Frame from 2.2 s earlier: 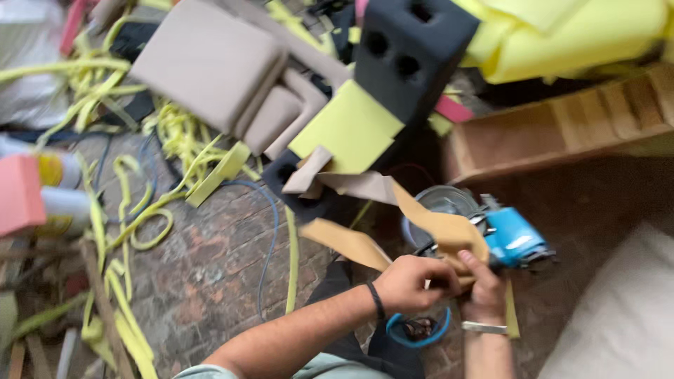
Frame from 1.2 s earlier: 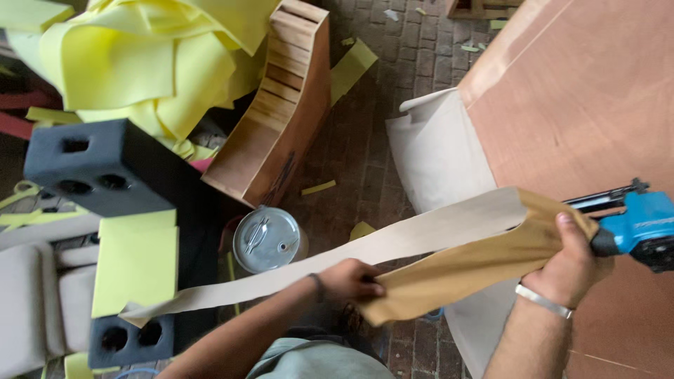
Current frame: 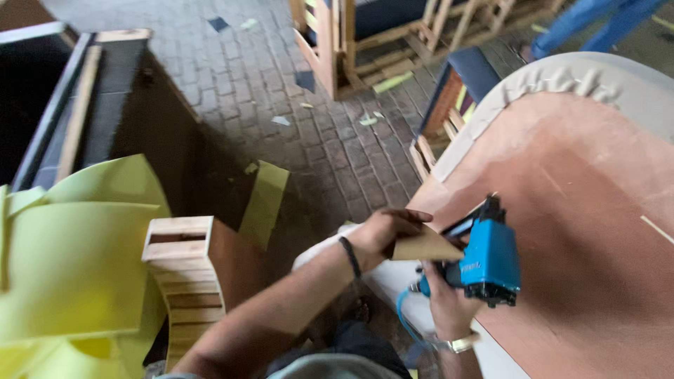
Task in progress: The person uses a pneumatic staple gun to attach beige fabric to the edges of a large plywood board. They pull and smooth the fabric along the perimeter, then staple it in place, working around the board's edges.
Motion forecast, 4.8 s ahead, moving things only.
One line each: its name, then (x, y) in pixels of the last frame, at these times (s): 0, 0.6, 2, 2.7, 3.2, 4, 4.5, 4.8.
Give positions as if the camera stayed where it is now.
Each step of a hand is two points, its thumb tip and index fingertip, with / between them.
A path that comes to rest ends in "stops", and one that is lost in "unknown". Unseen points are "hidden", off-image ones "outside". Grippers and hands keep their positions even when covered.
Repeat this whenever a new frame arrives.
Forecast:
blue pneumatic staple gun: (482, 261) (486, 257) (350, 285) (333, 269) (339, 280) (318, 342) (343, 258) (352, 280)
long beige fabric strip: (423, 245) (408, 226) (364, 220) (358, 211) (367, 236) (354, 261) (319, 215) (346, 220)
large fabric-edged plywood board: (579, 200) (579, 200) (579, 200) (506, 313) (514, 293) stops
left hand: (421, 231)/(433, 223) (426, 198)/(443, 199) (354, 210)/(363, 214) (372, 201)/(407, 206) (315, 189)/(362, 215) (350, 234)/(352, 239) (306, 229)/(316, 241) (334, 257)/(340, 257)
right hand: (423, 265)/(448, 249) (449, 234)/(457, 243) (368, 249)/(363, 257) (353, 238)/(354, 248) (355, 246)/(358, 260) (329, 300)/(317, 327) (334, 228)/(342, 241) (341, 248)/(356, 268)

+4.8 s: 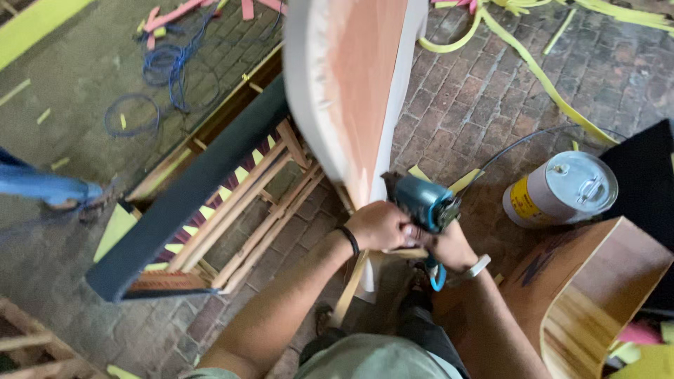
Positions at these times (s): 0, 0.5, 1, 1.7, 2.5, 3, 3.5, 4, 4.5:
blue pneumatic staple gun: (423, 202) (438, 143) (447, 141) (467, 167) (412, 189) (426, 200) (453, 208) (427, 203) (441, 206)
long beige fabric strip: (374, 255) (414, 198) (369, 190) (405, 218) (378, 235) (353, 276) (343, 232) (388, 283) (384, 263)
left hand: (412, 238)/(405, 236) (425, 223)/(413, 201) (295, 233)/(298, 225) (401, 190)/(395, 180) (353, 244)/(358, 239) (381, 232)/(380, 221) (267, 190)/(270, 182) (398, 230)/(393, 223) (390, 272)/(398, 251)
right hand: (406, 231)/(409, 210) (441, 173)/(444, 155) (438, 164)/(451, 152) (426, 195)/(439, 190) (401, 219)/(408, 206) (396, 221)/(402, 207) (425, 233)/(431, 234) (403, 234)/(405, 227) (403, 229)/(411, 227)

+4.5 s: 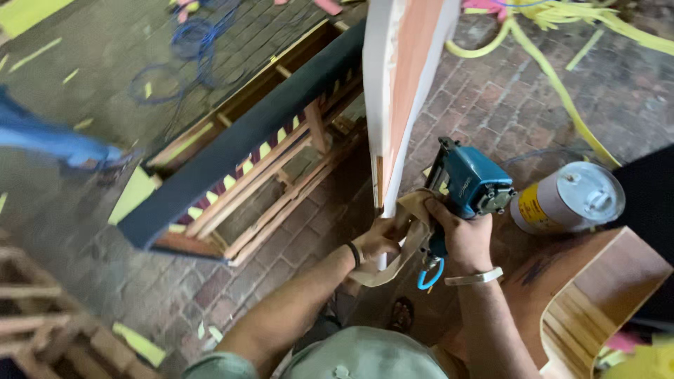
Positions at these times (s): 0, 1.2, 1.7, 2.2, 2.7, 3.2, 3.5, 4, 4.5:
blue pneumatic staple gun: (471, 182) (472, 196) (434, 200) (425, 215) (426, 213) (420, 186) (435, 181) (439, 178) (426, 168)
long beige fabric strip: (405, 237) (381, 225) (372, 231) (368, 229) (360, 208) (369, 226) (379, 208) (368, 211) (365, 208)
left hand: (407, 248)/(416, 231) (345, 231)/(341, 222) (395, 233)/(400, 215) (344, 215)/(349, 196) (338, 191)/(339, 175) (384, 214)/(388, 180) (372, 188)/(363, 180) (378, 191)/(382, 174) (378, 178)/(377, 171)
right hand: (431, 201)/(439, 200) (436, 214)/(445, 207) (403, 221)/(410, 212) (404, 236)/(405, 222) (401, 233)/(406, 228) (389, 203)/(398, 190) (404, 195)/(413, 188) (396, 194)/(410, 180) (399, 183)/(404, 179)

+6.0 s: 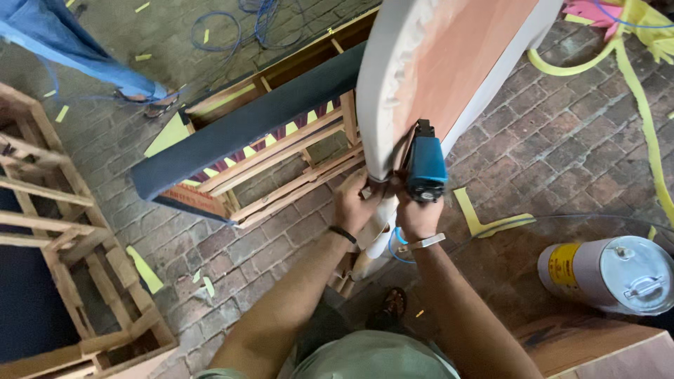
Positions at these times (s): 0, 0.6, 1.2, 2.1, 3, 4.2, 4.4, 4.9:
blue pneumatic staple gun: (424, 164) (418, 216) (437, 223) (358, 232) (342, 235) (336, 234) (335, 269) (419, 336)
long beige fabric strip: (381, 223) (353, 266) (381, 221) (319, 246) (320, 238) (321, 239) (349, 239) (385, 267)
large fabric-edged plywood board: (448, 63) (448, 63) (445, 94) (476, 118) (485, 162) (485, 162) (473, 161) (444, 96)
left hand: (383, 183)/(377, 166) (378, 184)/(367, 175) (374, 186)/(371, 174) (410, 204)/(415, 198) (393, 224)/(397, 226) (393, 248)/(400, 245) (384, 247)/(390, 242) (379, 239)/(377, 233)
right hand: (397, 182)/(405, 177) (401, 229)/(394, 215) (414, 247)/(420, 229) (330, 263)/(371, 227) (312, 240)/(350, 245) (307, 239)/(347, 245) (306, 276)/(339, 282) (388, 349)/(421, 358)

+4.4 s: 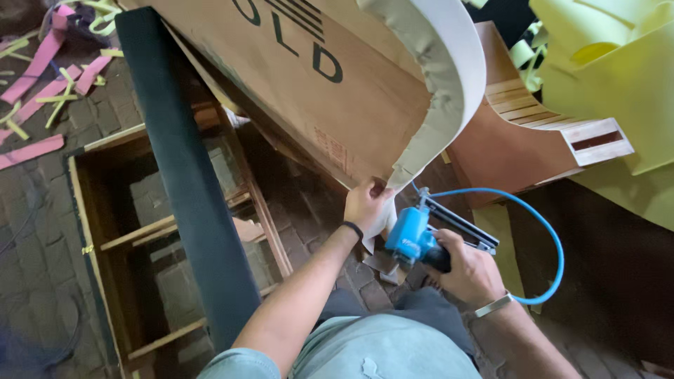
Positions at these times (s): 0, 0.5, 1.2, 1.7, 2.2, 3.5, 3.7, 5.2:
blue pneumatic staple gun: (421, 234) (475, 166) outside outside outside outside outside outside
long beige fabric strip: (379, 226) (397, 202) hidden hidden hidden hidden hidden hidden
large fabric-edged plywood board: (342, 84) (261, 103) (42, 5) stops
left hand: (392, 191)/(384, 187) (372, 203)/(364, 205) (540, 17)/outside outside outside outside outside outside
right hand: (427, 267)/(438, 229) (487, 194)/(493, 167) (556, 7)/(544, 15) outside outside outside outside outside

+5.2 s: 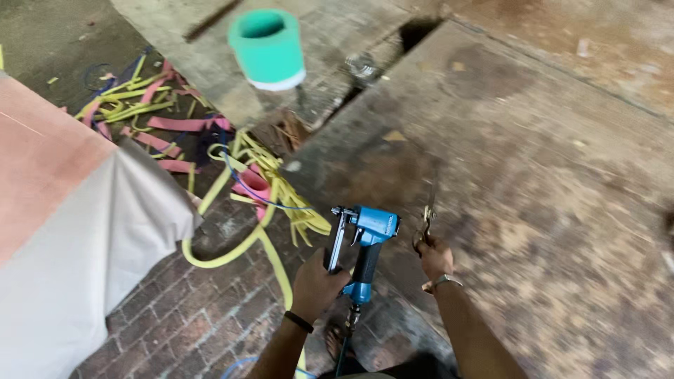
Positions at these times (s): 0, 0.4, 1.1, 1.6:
blue pneumatic staple gun: (363, 240) (317, 173) (345, 142) (325, 160)
large metal scissors: (429, 216) (382, 172) (357, 148) (357, 148)
left hand: (346, 269)/(334, 262) (298, 197)/(292, 192) (314, 152)/(330, 117) (287, 148)/(297, 136)
right hand: (417, 238)/(421, 236) (375, 193)/(396, 185) (349, 140)/(349, 142) (344, 183)/(331, 187)

